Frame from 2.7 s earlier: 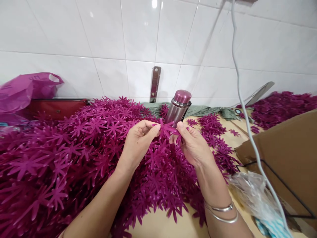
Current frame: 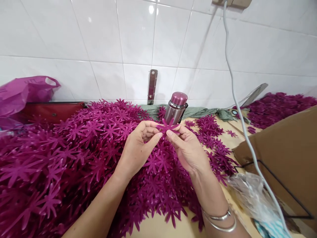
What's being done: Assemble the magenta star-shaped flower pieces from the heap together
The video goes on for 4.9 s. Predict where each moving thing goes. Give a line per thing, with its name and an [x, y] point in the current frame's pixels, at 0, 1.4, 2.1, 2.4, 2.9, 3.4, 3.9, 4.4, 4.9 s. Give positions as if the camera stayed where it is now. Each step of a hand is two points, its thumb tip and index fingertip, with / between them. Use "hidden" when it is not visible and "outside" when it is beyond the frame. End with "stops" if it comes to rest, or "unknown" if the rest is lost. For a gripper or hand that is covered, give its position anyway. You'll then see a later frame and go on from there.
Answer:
magenta star-shaped flower piece: [166, 127] [158, 128] [158, 129] [162, 132] [158, 135] [165, 128] [157, 134] [172, 130] [168, 130]
magenta star-shaped flower piece: hidden [192, 126] [182, 124] [181, 127] [172, 134] [175, 132] [178, 130] hidden hidden
left hand: [163, 134]/[160, 127] [154, 125]/[155, 122] [160, 134]/[160, 119] [158, 135]/[159, 117] [150, 130]/[159, 128] [160, 130]/[159, 124] [158, 141]/[159, 130] [165, 138]/[162, 128] [165, 137]/[167, 135]
right hand: [167, 131]/[169, 131] [194, 119]/[191, 124] [179, 124]/[179, 121] [175, 124]/[175, 122] [172, 128]/[169, 125] [163, 133]/[165, 135] [173, 132]/[175, 123] [170, 130]/[174, 124] [173, 126]/[171, 130]

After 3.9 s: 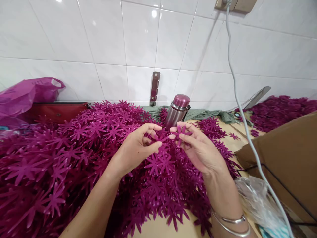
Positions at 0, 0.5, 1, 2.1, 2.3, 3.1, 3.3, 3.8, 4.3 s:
magenta star-shaped flower piece: [159, 136] [174, 132] [171, 131] [159, 125] [155, 123] [155, 123] [156, 125] [170, 129] [168, 132]
left hand: [161, 143]/[162, 131] [167, 139]/[165, 130] [168, 139]/[170, 137] [158, 126]/[154, 122] [155, 124]/[151, 121] [154, 124]/[150, 121] [157, 126]/[153, 123] [166, 134]/[161, 126] [168, 136]/[164, 126]
right hand: [176, 133]/[178, 125] [173, 132]/[176, 126] [176, 128]/[174, 132] [178, 132]/[182, 123] [182, 127]/[177, 126] [162, 145]/[162, 142] [171, 137]/[170, 136] [172, 131]/[175, 132] [170, 132]/[171, 134]

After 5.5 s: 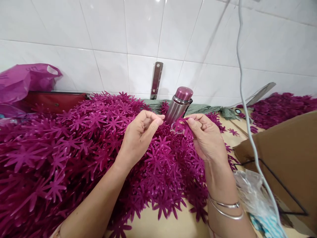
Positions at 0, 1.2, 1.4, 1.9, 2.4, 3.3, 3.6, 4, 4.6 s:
magenta star-shaped flower piece: [184, 126] [173, 126] [170, 126] [169, 126] [171, 123] [170, 126] [169, 124] [171, 123] [174, 125]
left hand: [164, 121]/[161, 123] [174, 134]/[174, 128] [171, 129]/[170, 134] [173, 128]/[170, 133] [170, 127]/[163, 119] [174, 130]/[170, 125] [170, 125]/[170, 128] [172, 126]/[173, 129] [172, 125]/[171, 124]
right hand: [186, 119]/[188, 120] [176, 126]/[178, 126] [176, 123]/[177, 120] [171, 126]/[174, 120] [173, 124]/[176, 125] [172, 124]/[172, 126] [174, 124]/[177, 119] [170, 126]/[173, 117] [175, 122]/[171, 126]

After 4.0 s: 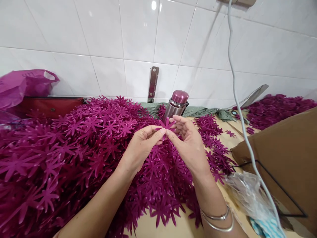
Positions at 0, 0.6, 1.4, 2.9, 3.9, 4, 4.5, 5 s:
magenta star-shaped flower piece: [167, 126] [169, 128] [159, 124] [157, 126] [164, 131] [163, 132] [153, 131] [160, 125]
magenta star-shaped flower piece: hidden hidden [187, 133] [173, 130] hidden hidden [181, 121] [176, 129]
left hand: [168, 130]/[168, 132] [167, 129]/[167, 128] [159, 125]/[156, 127] [164, 125]/[159, 130] [168, 133]/[158, 134] [168, 133]/[159, 134] [159, 135]/[151, 134] [160, 125]/[156, 123]
right hand: [165, 130]/[168, 121] [171, 125]/[166, 130] [176, 124]/[176, 135] [167, 134]/[178, 135] [167, 136]/[173, 134] [166, 137]/[171, 135] [181, 122]/[181, 122] [169, 132]/[168, 138]

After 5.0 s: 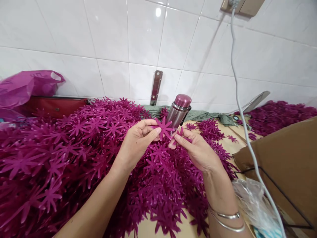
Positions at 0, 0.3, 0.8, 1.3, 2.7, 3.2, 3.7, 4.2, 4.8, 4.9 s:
magenta star-shaped flower piece: [164, 128] [166, 133] [162, 147] hidden hidden hidden hidden hidden hidden hidden
left hand: [165, 128]/[160, 126] [166, 132]/[161, 126] [168, 152]/[167, 145] [182, 159]/[177, 150] [161, 148]/[162, 140] [199, 186]/[204, 190] [178, 208]/[184, 198] [174, 185]/[183, 190] outside/[199, 234] outside/[195, 221]
right hand: [173, 135]/[172, 141] [173, 141]/[169, 138] [192, 173]/[190, 171] [197, 185]/[195, 179] [181, 161]/[180, 153] [214, 193]/[213, 190] [206, 204]/[205, 195] [203, 214]/[204, 198] [209, 228]/[218, 208] [212, 234]/[225, 215]

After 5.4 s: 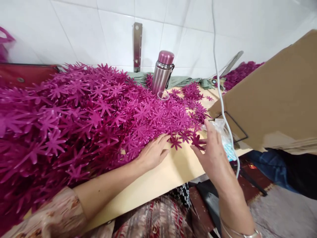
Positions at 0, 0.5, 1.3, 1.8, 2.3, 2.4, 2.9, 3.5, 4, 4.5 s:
magenta star-shaped flower piece: [175, 141] [175, 141] [170, 144] [162, 141] [162, 129] [162, 125] [157, 118] [157, 121] [159, 122] [159, 122]
left hand: [167, 148]/[172, 136] [169, 145]/[170, 131] [170, 144]/[169, 144] [167, 137]/[164, 136] [164, 132]/[162, 135] [163, 130]/[160, 134] [160, 128]/[159, 130] [161, 131]/[159, 129] [163, 133]/[161, 130] [164, 133]/[163, 130]
right hand: [192, 142]/[203, 118] [184, 138]/[180, 122] [173, 143]/[172, 130] [168, 137]/[168, 122] [167, 124]/[164, 106] [170, 105]/[168, 91] [155, 99]/[157, 104] [169, 103]/[164, 101] [168, 126]/[163, 122] [167, 130]/[161, 126]

